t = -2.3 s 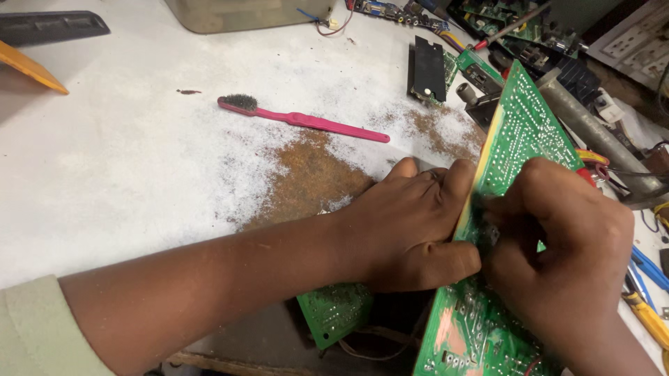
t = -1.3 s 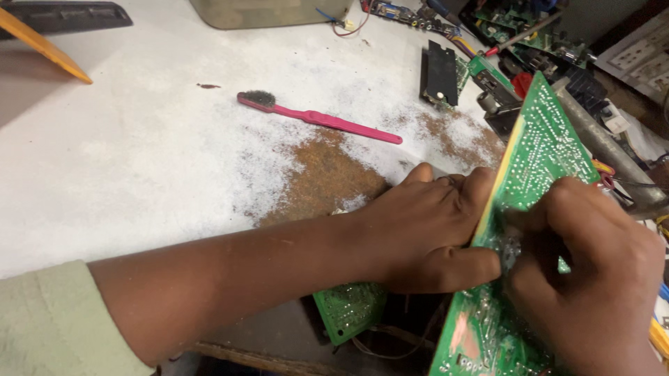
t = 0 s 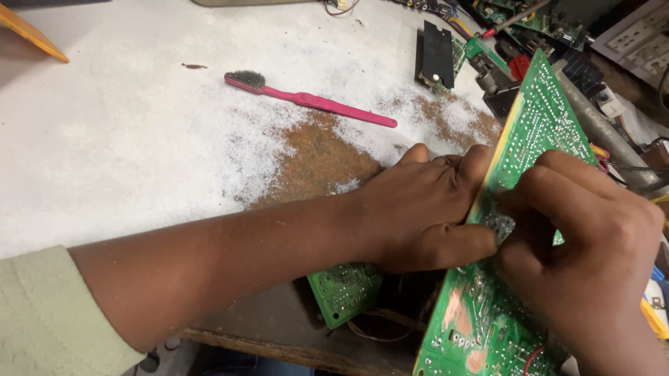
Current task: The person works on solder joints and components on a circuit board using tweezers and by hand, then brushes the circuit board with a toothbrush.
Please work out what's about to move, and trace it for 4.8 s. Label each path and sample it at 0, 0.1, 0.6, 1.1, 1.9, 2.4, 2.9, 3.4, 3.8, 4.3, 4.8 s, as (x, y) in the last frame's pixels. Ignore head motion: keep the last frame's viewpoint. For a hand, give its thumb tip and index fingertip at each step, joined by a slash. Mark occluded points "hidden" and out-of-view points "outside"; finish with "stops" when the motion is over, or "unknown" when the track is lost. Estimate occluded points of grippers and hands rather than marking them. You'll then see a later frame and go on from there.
large green circuit board: (523, 240) (525, 240) (509, 242) (507, 239) (504, 221) stops
left hand: (486, 240)/(476, 181) (487, 240)/(476, 178) (473, 200)/(489, 132) (474, 208)/(477, 129) (472, 204)/(473, 158) (471, 209)/(465, 172) (468, 215)/(455, 210) (474, 208)/(470, 174) (481, 213)/(475, 152) (475, 214)/(458, 219) (468, 224)/(453, 219)
right hand: (529, 229)/(523, 215) (534, 217)/(533, 210) (553, 196)/(556, 182) (509, 168)/(515, 155) (510, 175)/(511, 172) (507, 185)/(512, 193) (505, 194)/(511, 195) (511, 189)/(520, 191) (524, 193)/(532, 183) (521, 195)/(524, 195) (511, 192)/(518, 194)

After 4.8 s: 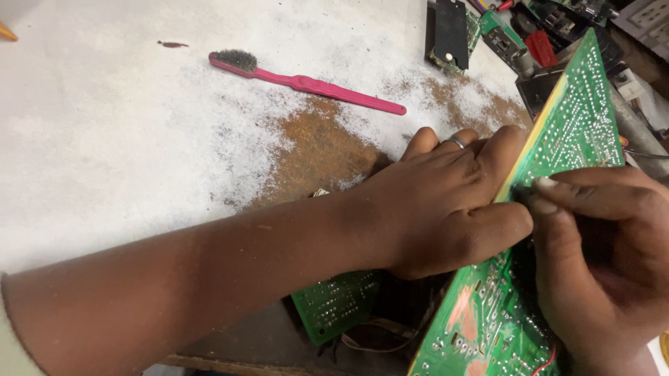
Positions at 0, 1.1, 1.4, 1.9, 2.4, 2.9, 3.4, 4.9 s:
left hand: (499, 236)/(479, 229) (507, 236)/(479, 238) (500, 241)/(482, 235) (503, 243)/(485, 235) (502, 225)/(493, 191) (501, 220)/(493, 154) (497, 221)/(489, 161) (499, 217)/(494, 157)
right hand: (551, 201)/(562, 204) (548, 213)/(566, 209) (547, 213)/(566, 205) (555, 204)/(567, 208) (550, 211)/(563, 206) (544, 189)/(556, 198) (538, 189)/(549, 198) (536, 188)/(546, 191)

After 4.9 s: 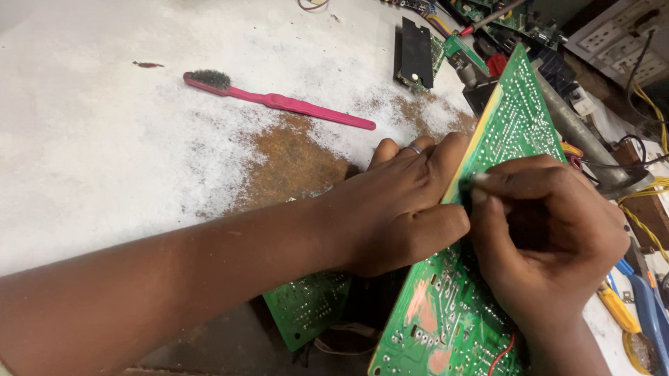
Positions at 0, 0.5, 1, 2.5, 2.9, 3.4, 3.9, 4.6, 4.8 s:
large green circuit board: (488, 230) (490, 227) (497, 230) (485, 217) stops
thin metal tweezers: hidden hidden hidden hidden hidden hidden (510, 234) (531, 254) (531, 251)
left hand: (456, 218)/(452, 164) (454, 225)/(459, 161) (466, 266)/(456, 171) (458, 265)/(442, 178) (462, 265)/(448, 171) (457, 268)/(448, 166) (456, 260)/(433, 184) (466, 259)/(444, 181) (463, 257)/(434, 195)
right hand: (487, 191)/(495, 192) (485, 201)/(495, 195) (488, 198)/(493, 195) (478, 212)/(483, 209) (489, 204)/(506, 196) (473, 223)/(487, 202) (474, 229)/(478, 223) (489, 234)/(498, 223) (493, 240)/(502, 238)

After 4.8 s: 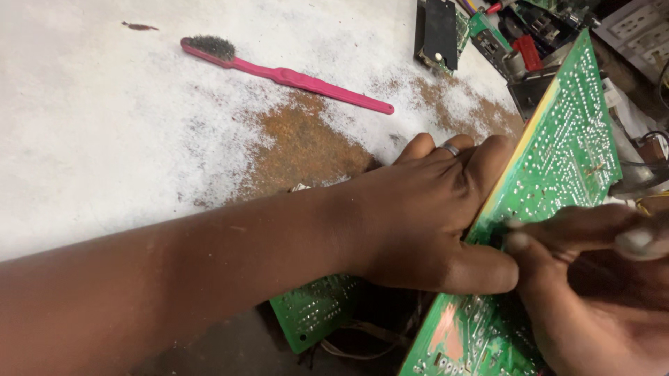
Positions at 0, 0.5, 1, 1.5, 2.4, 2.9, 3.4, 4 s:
large green circuit board: (529, 228) (534, 233) (563, 255) (567, 251) (580, 314) (559, 304) (561, 315) (572, 301)
thin metal tweezers: (575, 270) (575, 263) (562, 228) (568, 222) (563, 239) (559, 250) hidden hidden
left hand: (501, 273)/(465, 199) (501, 288)/(484, 190) (494, 298)/(509, 178) (504, 288)/(512, 145) (560, 314)/(569, 174) (518, 278)/(562, 159) (510, 306)/(557, 167) (505, 306)/(574, 186)
right hand: (527, 252)/(538, 251) (527, 261)/(536, 253) (562, 236)/(577, 221) (556, 235)/(590, 183) (583, 227)/(599, 232) (581, 265)/(592, 265) (577, 280)/(594, 283) (540, 265)/(545, 242)

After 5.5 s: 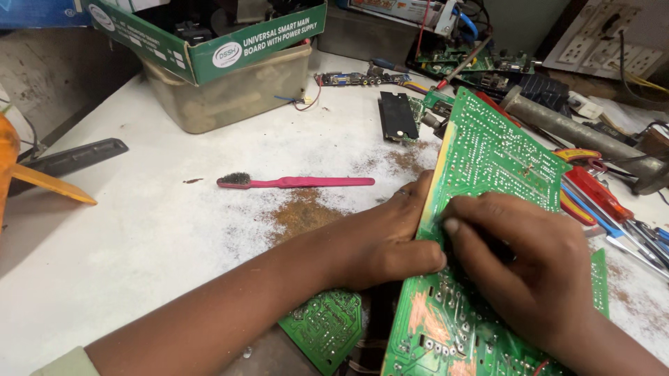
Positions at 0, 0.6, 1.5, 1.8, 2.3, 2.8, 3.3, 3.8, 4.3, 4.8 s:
left hand: (437, 264)/(461, 180) (436, 264)/(457, 178) (436, 260)/(463, 182) (439, 267)/(459, 179) (435, 265)/(463, 183) (439, 268)/(467, 185) (448, 276)/(468, 185) (448, 275)/(451, 178) (447, 274)/(465, 196) (452, 276)/(451, 187)
right hand: (457, 228)/(454, 212) (460, 238)/(453, 222) (451, 237)/(444, 224) (451, 241)/(440, 225) (452, 237)/(453, 227) (459, 237)/(457, 232) (474, 240)/(473, 237) (465, 250)/(471, 243) stops

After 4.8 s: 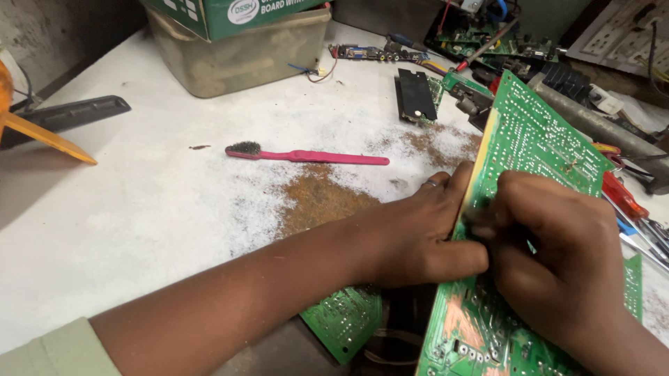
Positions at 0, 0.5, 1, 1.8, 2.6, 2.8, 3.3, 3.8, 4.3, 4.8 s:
left hand: (482, 263)/(482, 171) (481, 263)/(482, 163) (483, 270)/(492, 192) (480, 271)/(490, 187) (478, 267)/(482, 167) (480, 271)/(484, 177) (483, 268)/(481, 172) (479, 272)/(491, 190) (479, 272)/(489, 189) (480, 274)/(479, 176)
right hand: (497, 235)/(511, 230) (503, 238)/(500, 227) (509, 258)/(506, 240) (500, 250)/(494, 235) (510, 243)/(492, 220) (505, 250)/(493, 229) (511, 239)/(499, 229) (505, 258)/(493, 239) (518, 240)/(502, 226) (524, 186)/(517, 181)

